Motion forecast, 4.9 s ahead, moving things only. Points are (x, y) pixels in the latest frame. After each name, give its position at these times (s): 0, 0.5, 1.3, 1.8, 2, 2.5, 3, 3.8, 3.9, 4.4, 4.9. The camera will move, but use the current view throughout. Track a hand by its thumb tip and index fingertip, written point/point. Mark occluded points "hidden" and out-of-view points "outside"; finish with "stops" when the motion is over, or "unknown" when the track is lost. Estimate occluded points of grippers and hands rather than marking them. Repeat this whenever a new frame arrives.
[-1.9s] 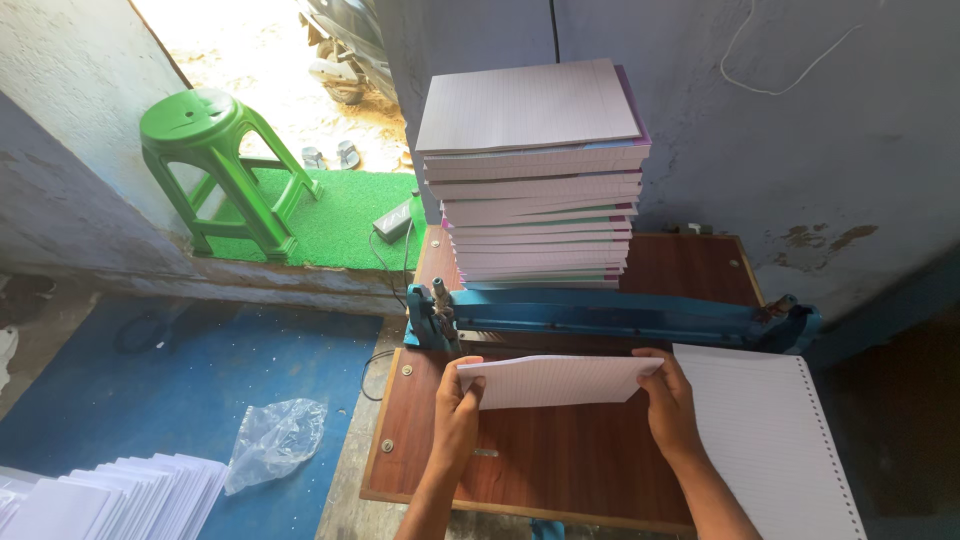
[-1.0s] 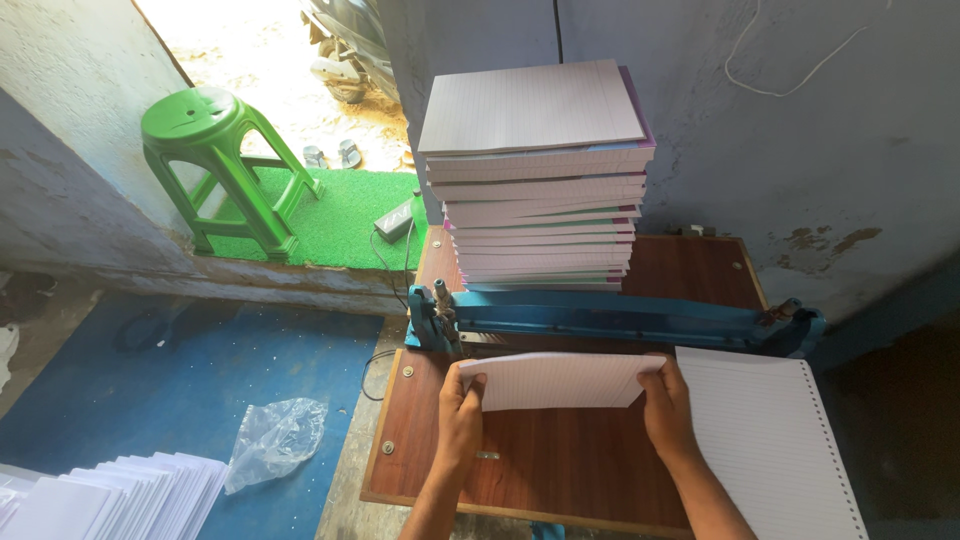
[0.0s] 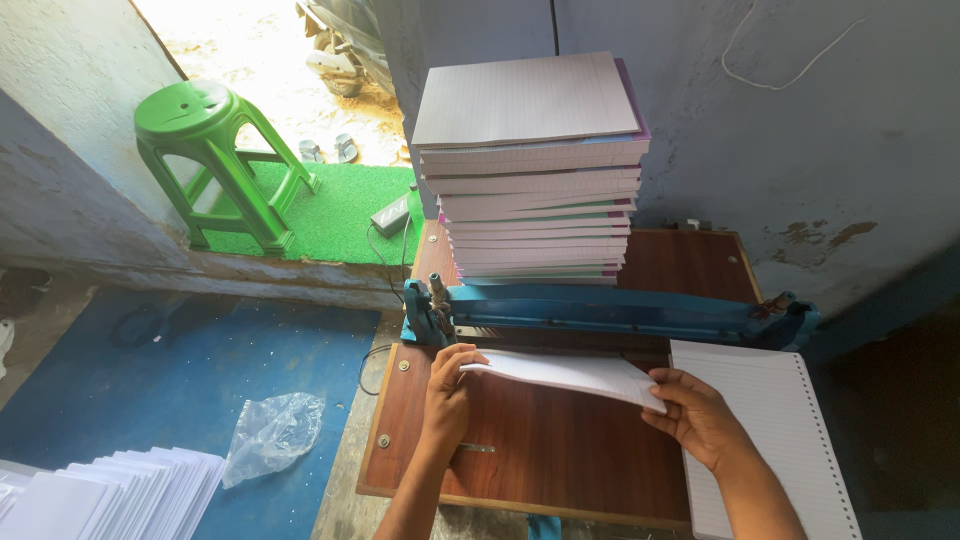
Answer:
bundle of white lined sheets: (561, 375) (554, 398) (546, 390) (538, 388) stops
left hand: (467, 382)/(483, 367) (473, 426)/(488, 401) (484, 422)/(457, 386) (497, 427)/(499, 424) (495, 422)/(494, 424) (488, 421)/(490, 422) (494, 426)/(497, 425) (489, 423)/(489, 421) (489, 423)/(490, 422) (487, 429)/(489, 426) (481, 428)/(487, 427)
right hand: (655, 386)/(650, 377) (634, 426)/(640, 414) (619, 411)/(626, 404) (615, 417)/(622, 405) (617, 420)/(623, 407) (599, 442)/(599, 418) (596, 440)/(604, 418) (592, 439)/(613, 401) stops

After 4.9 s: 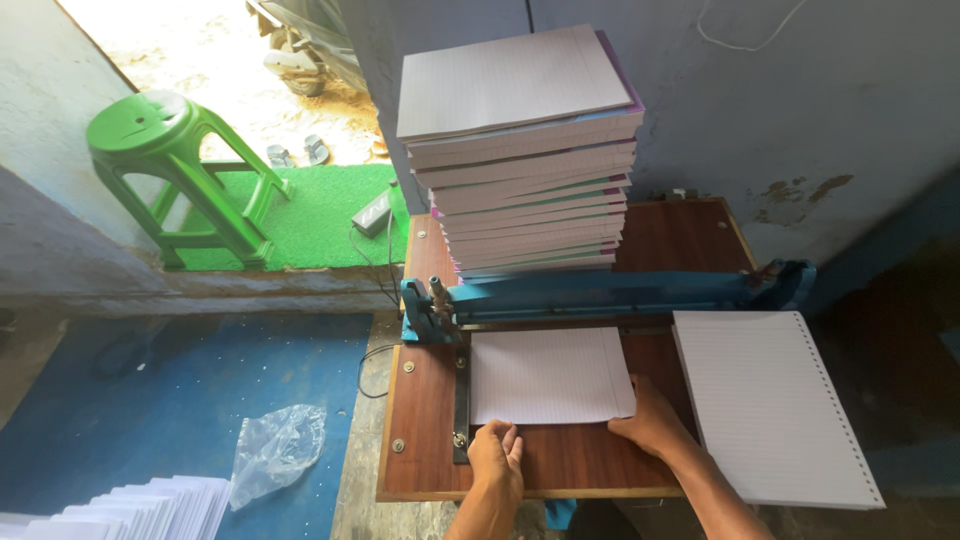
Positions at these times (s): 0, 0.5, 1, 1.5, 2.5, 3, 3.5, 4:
bundle of white lined sheets: (550, 376) (550, 375) (559, 380) (583, 382) (627, 343) (716, 376) (781, 390) (794, 393)
left hand: (498, 422)/(503, 419) (501, 423)/(504, 422) (516, 438)/(504, 425) (573, 438)/(580, 399) (580, 337)/(583, 320) (658, 357)/(647, 353) (721, 380)/(707, 362) (732, 387)/(722, 365)
right hand: (608, 419)/(621, 380) (612, 423)/(627, 380) (630, 408)/(637, 395) (646, 397)/(643, 397) (685, 349)/(667, 339) (769, 376)/(757, 368) (830, 388)/(829, 383) (832, 390)/(836, 371)

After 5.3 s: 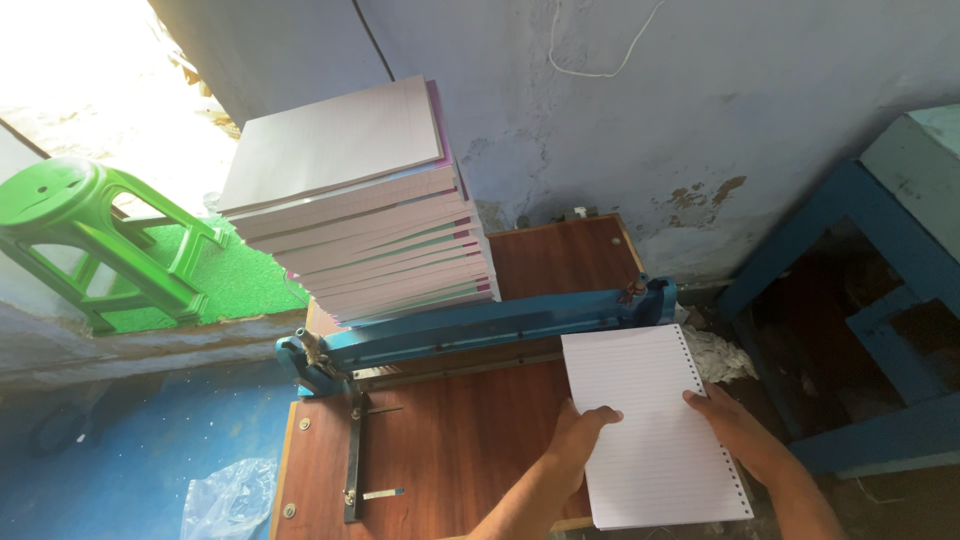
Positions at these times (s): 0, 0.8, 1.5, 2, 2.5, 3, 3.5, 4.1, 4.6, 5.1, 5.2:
bundle of lined sheets with purple-edged printed cover: (331, 144) (331, 144) (331, 144) (329, 146) (336, 146) (339, 124) (313, 130) (326, 211) (429, 381) (448, 420) (451, 418)
left hand: (619, 413)/(597, 403) (417, 316)/(429, 316) (194, 245)/(178, 218) (189, 221)/(181, 187) (221, 171)/(208, 147) (202, 148)/(190, 141) (137, 171)/(133, 157) (66, 201)/(66, 193) (308, 396)/(306, 391) (352, 437)/(349, 425) (351, 439)/(348, 422)
right hand: (685, 393)/(710, 392) (612, 270)/(622, 248) (417, 202)/(417, 158) (417, 200)/(416, 164) (402, 205)/(417, 157) (421, 155)/(415, 115) (387, 107)/(404, 107) (405, 141)/(408, 135) (499, 351)/(495, 338) (510, 399)/(515, 367) (517, 400)/(519, 365)

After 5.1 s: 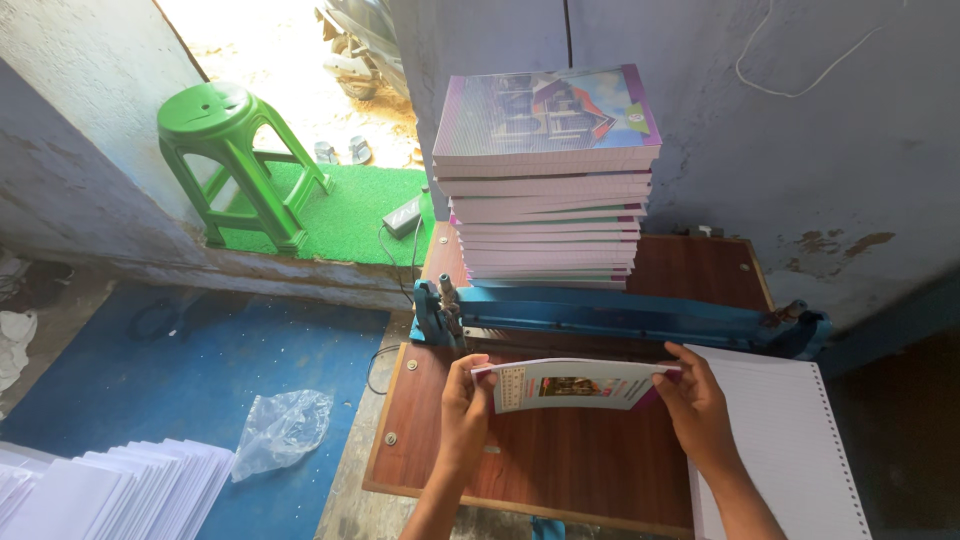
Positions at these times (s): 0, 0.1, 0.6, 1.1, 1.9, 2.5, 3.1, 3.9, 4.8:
right hand: (657, 377)/(663, 348) (658, 380)/(663, 348) (653, 376)/(644, 359) (653, 372)/(645, 363) (667, 375)/(659, 364) (660, 363)/(652, 356) (658, 366)/(654, 357) (663, 364)/(652, 351) (678, 379)/(666, 380)

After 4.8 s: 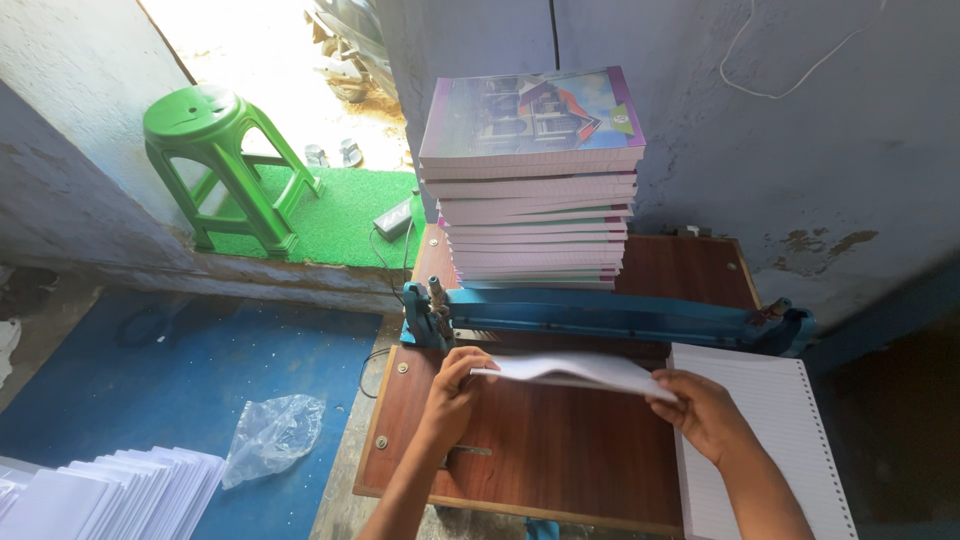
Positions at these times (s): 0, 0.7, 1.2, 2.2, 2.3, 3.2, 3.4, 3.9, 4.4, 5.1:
bundle of lined sheets with purple-edged printed cover: (567, 372) (554, 406) (552, 400) (545, 391) (543, 392) (536, 392) (537, 391) (532, 392) stops
left hand: (489, 381)/(493, 372) (477, 441)/(489, 423) (478, 438)/(490, 412) (486, 434)/(477, 427) (485, 433)/(479, 425) (489, 426)/(488, 427) (484, 427)/(483, 426) (478, 428)/(479, 427) (479, 431)/(479, 435) (478, 433)/(478, 439)
right hand: (665, 377)/(654, 378) (633, 440)/(638, 425) (627, 434)/(635, 423) (619, 416)/(626, 401) (618, 417)/(626, 401) (600, 417)/(614, 397) (594, 421)/(620, 394) (587, 452)/(605, 397) (580, 446)/(585, 396) (578, 445)/(583, 395)

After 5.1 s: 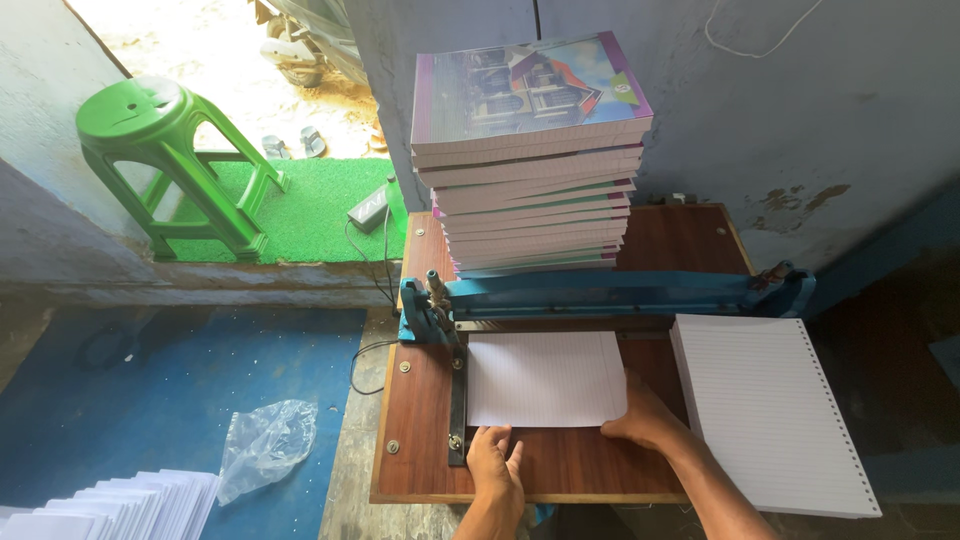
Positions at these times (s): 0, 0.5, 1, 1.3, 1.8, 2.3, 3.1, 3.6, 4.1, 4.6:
bundle of lined sheets with purple-edged printed cover: (545, 380) (543, 373) (546, 376) (550, 377) (574, 381) (596, 364) (630, 358) (731, 387) (782, 402) (781, 401)
left hand: (501, 427)/(501, 433) (503, 423)/(502, 419) (501, 426)/(502, 427) (500, 430)/(499, 425) (592, 458)/(576, 413) (574, 397)/(585, 376) (578, 356)/(583, 349) (684, 378)/(685, 379) (741, 386)/(722, 387) (736, 401)/(704, 368)
right hand: (603, 428)/(601, 377) (602, 420)/(600, 366) (605, 411)/(621, 373) (624, 399)/(637, 368) (643, 404)/(639, 402) (675, 346)/(656, 363) (694, 362)/(681, 341) (790, 394)/(786, 368) (834, 402)/(844, 378) (833, 401)/(840, 378)

